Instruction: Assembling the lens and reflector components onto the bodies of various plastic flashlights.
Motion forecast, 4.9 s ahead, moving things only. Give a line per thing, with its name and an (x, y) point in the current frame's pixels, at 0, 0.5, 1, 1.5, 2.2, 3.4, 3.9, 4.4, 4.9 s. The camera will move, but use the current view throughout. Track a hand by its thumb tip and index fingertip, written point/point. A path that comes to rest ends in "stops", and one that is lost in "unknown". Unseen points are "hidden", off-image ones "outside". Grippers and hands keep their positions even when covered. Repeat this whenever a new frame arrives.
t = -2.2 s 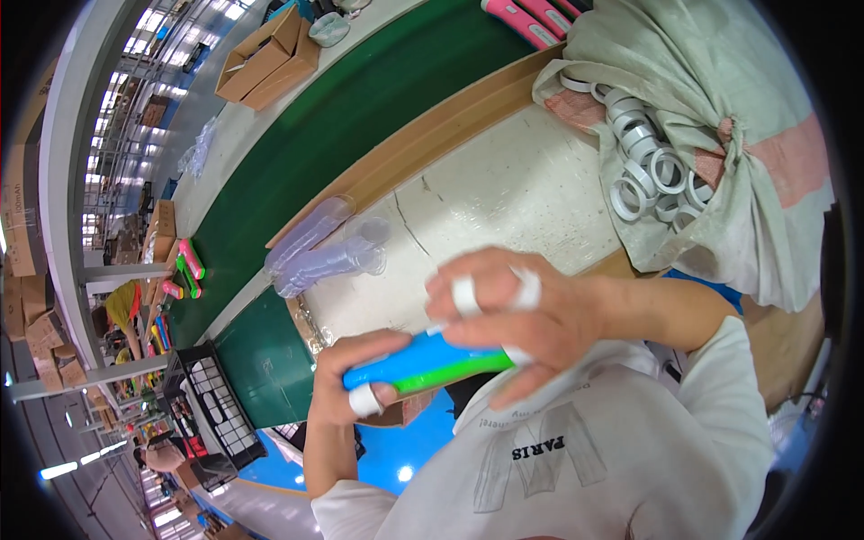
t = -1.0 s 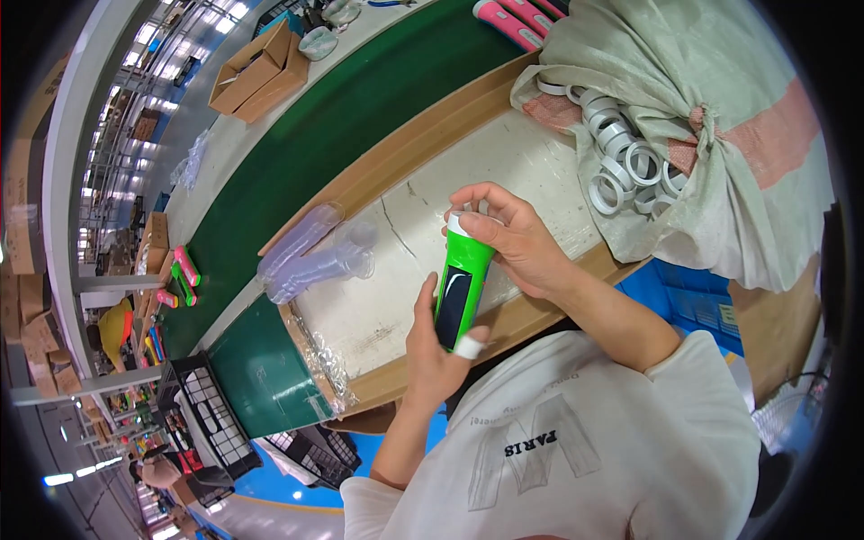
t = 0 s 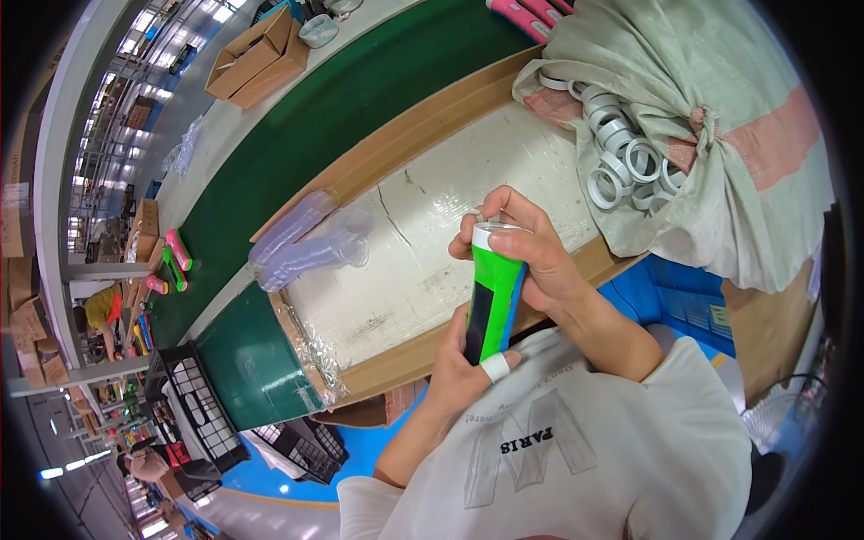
blue and green flashlight: (494, 294) (491, 290) (495, 280) (527, 309) (508, 292) (489, 276) (505, 281) outside outside
left hand: (516, 356)/(499, 304) (506, 337)/(474, 287) (516, 326)/(479, 271) (530, 370)/(535, 323) (520, 344)/(499, 306) (504, 322)/(465, 279) (521, 329)/(491, 292) (353, 144)/(324, 127) (207, 264)/(184, 277)
right hand: (501, 237)/(491, 218) (503, 237)/(499, 224) (521, 209)/(490, 185) (529, 240)/(498, 213) (529, 251)/(515, 229) (523, 214)/(485, 198) (478, 228)/(471, 211) (555, 101)/(554, 73) (566, 181)/(559, 161)

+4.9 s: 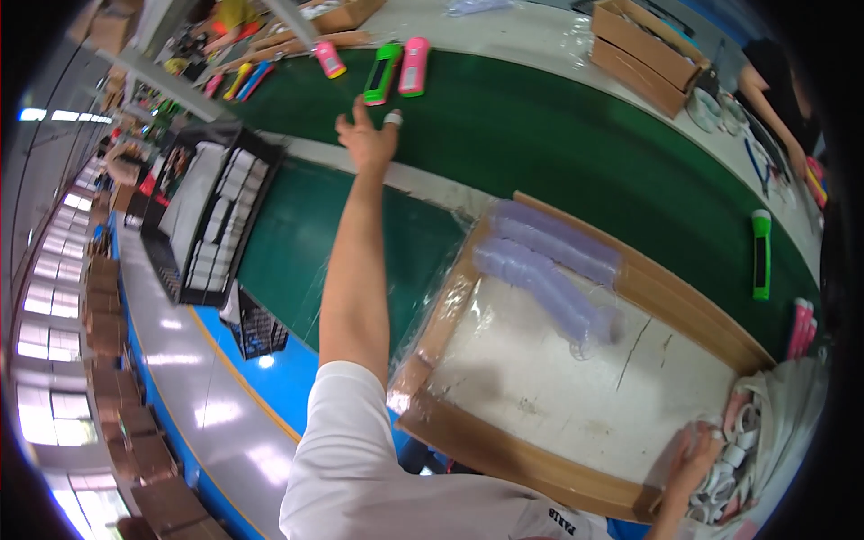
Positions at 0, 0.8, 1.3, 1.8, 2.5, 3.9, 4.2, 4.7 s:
pink and green flashlight: (413, 67) (460, 83) (676, 351) (681, 361) (681, 361) (669, 451) (661, 498) (662, 455)
pink and green flashlight: (382, 74) (469, 55) (703, 360) (698, 422) stops
white plastic lens ring: hidden (665, 408) (664, 400) (674, 405) (688, 407) (687, 433) (688, 489) (686, 432)
left hand: (398, 115)/(359, 95) (427, 85)/(433, 89) (636, 383)/(652, 347) (581, 329)/(608, 321) (682, 374)/(688, 351) (626, 471)/(643, 409) (606, 518)/(636, 452) (611, 464)/(654, 465)
right hand: (689, 438)/(702, 425) (635, 421)/(647, 410) (653, 413)/(666, 405) (659, 421)/(675, 416) (667, 422)/(715, 393) (661, 447)/(697, 419) (653, 498)/(705, 466) (701, 425)/(680, 422)

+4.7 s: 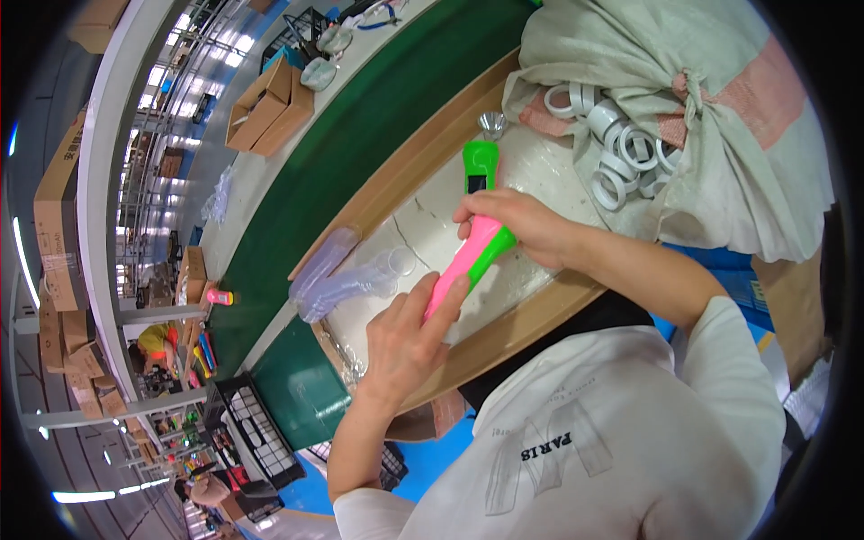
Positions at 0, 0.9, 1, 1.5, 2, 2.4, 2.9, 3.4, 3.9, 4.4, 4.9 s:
pink and green flashlight: (470, 261) (475, 303) (486, 319) (492, 301) (504, 347) (506, 328) (437, 276) (369, 129) stops
pink and green flashlight: (479, 173) (479, 173) (479, 173) (479, 173) (479, 173) (479, 173) (479, 173) (479, 173) (479, 173) (481, 204) (436, 237)
white plastic lens ring: (483, 216) (489, 224) (490, 226) (493, 231) (489, 283) (509, 293) (427, 214) (355, 103) stops
white plastic lens ring: hidden hidden hidden hidden hidden hidden hidden hidden (493, 186) (493, 162) (492, 166)
left hand: (442, 318)/(459, 279) (468, 338)/(460, 293) (473, 344)/(464, 292) (474, 327)/(482, 297) (521, 366)/(535, 329) (538, 349)/(512, 327) (433, 277)/(455, 271) (394, 265)/(395, 243) (390, 247)/(385, 240) (492, 223)/(466, 187) (420, 278)/(406, 219)
right hand: (467, 201)/(459, 225) (507, 252)/(483, 253) (515, 246)/(496, 257) (497, 225)/(470, 217) (493, 272)/(483, 266) (514, 299)/(516, 278) (518, 201)/(516, 184) (539, 117)/(551, 114) (500, 174)/(503, 182) (513, 132)/(495, 160) (510, 136)/(484, 156)

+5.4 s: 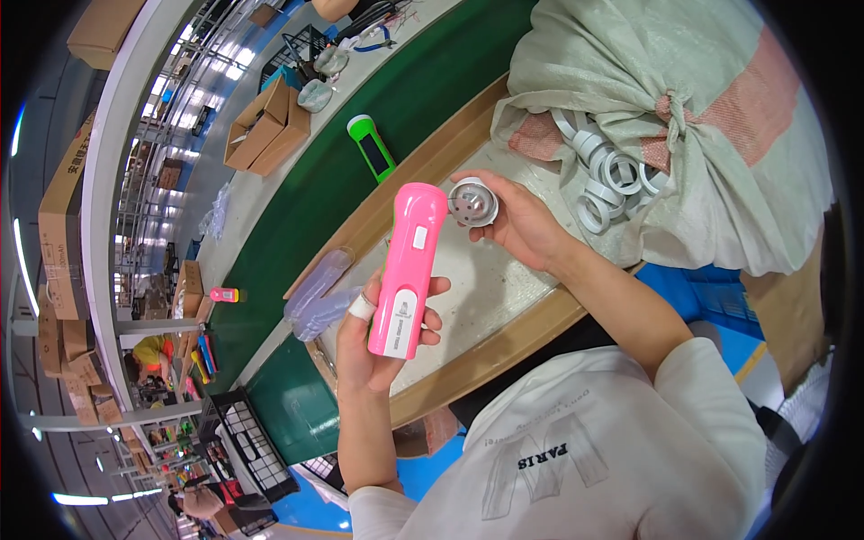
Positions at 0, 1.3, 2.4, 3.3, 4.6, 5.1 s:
pink and green flashlight: (408, 270) (462, 308) (485, 283) (490, 290) (505, 300) (495, 289)
white plastic lens ring: (473, 202) hidden hidden (501, 235) (513, 262) (502, 239)
left hand: (369, 283)/(413, 257) (452, 349)/(454, 311) (454, 334)/(472, 304) (494, 317)/(477, 282) (519, 329)/(491, 301) (510, 325)/(488, 293)
right hand: (487, 169)/(455, 178) (464, 246)/(452, 271) (486, 222)/(473, 253) (497, 200)/(476, 222) (490, 272)/(489, 249) (492, 236)/(481, 229)

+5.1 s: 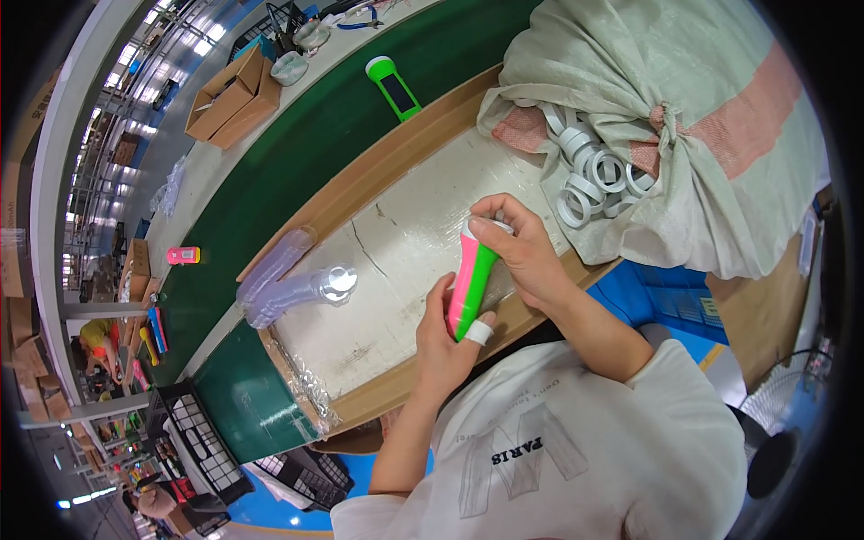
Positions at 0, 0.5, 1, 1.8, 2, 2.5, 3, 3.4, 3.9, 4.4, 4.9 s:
pink and green flashlight: (474, 278) (470, 295) (487, 299) (497, 340) (481, 312) (385, 244) (384, 81) stops
pink and yellow flashlight: (184, 255) (184, 255) (184, 255) (184, 255) (184, 255) (184, 255) (184, 255) (184, 255) (184, 255) (192, 229) (209, 223)
white plastic lens ring: (486, 227) (473, 246) (502, 258) (497, 271) (484, 267) (374, 186) (412, 33) stops
white plastic lens ring: hidden hidden hidden hidden hidden hidden hidden (389, 239) (386, 241) (401, 234) (405, 224)
left hand: (487, 316)/(463, 283) (499, 336)/(479, 301) (504, 336)/(480, 307) (509, 384)/(518, 346) (506, 353)/(485, 331) (395, 255)/(393, 243) (337, 263)/(329, 239) (349, 263)/(341, 248) (303, 225)/(296, 216) (212, 231)/(195, 226) (234, 264)/(230, 257)
right hand: (479, 222)/(463, 215) (468, 241)/(457, 223) (485, 262)/(494, 246) (508, 265)/(503, 264) (477, 273)/(488, 260) (539, 231)/(549, 202) (550, 224)/(543, 194) (398, 264)/(379, 220) (394, 267)/(370, 214) (404, 262)/(390, 211) (407, 251)/(394, 206)

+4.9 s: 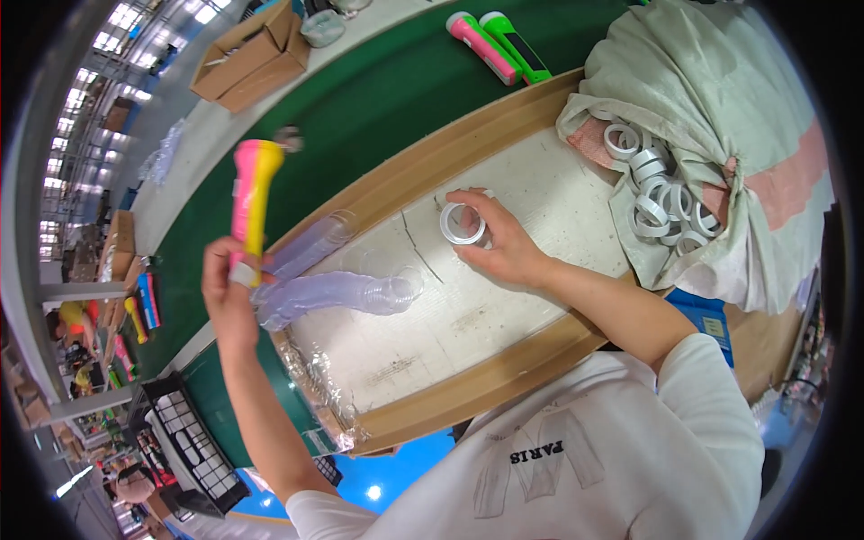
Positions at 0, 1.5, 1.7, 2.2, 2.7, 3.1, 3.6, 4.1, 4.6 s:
pink and yellow flashlight: (251, 209) (426, 368) (528, 412) (607, 449) (580, 359) (604, 343) (587, 305) (604, 315) (591, 300)
white plastic lens ring: (463, 223) (519, 267) (537, 286) (636, 389) (608, 320) (587, 278) (558, 242) (574, 259) hidden
left hand: (249, 255)/(244, 246) (358, 421)/(356, 358) (428, 431)/(428, 375) (503, 446)/(521, 405) (490, 377)/(497, 337) (509, 366)/(516, 322) (500, 345)/(530, 308) (505, 350)/(550, 316) (497, 346)/(533, 311)
right hand: (463, 253)/(452, 200) (524, 312)/(518, 248) (538, 331)/(523, 266) (597, 423)/(595, 372) (564, 252)/(515, 262) (587, 249)/(541, 250) (558, 236)/(534, 252) (559, 237)/(540, 260) (556, 235)/(533, 253)

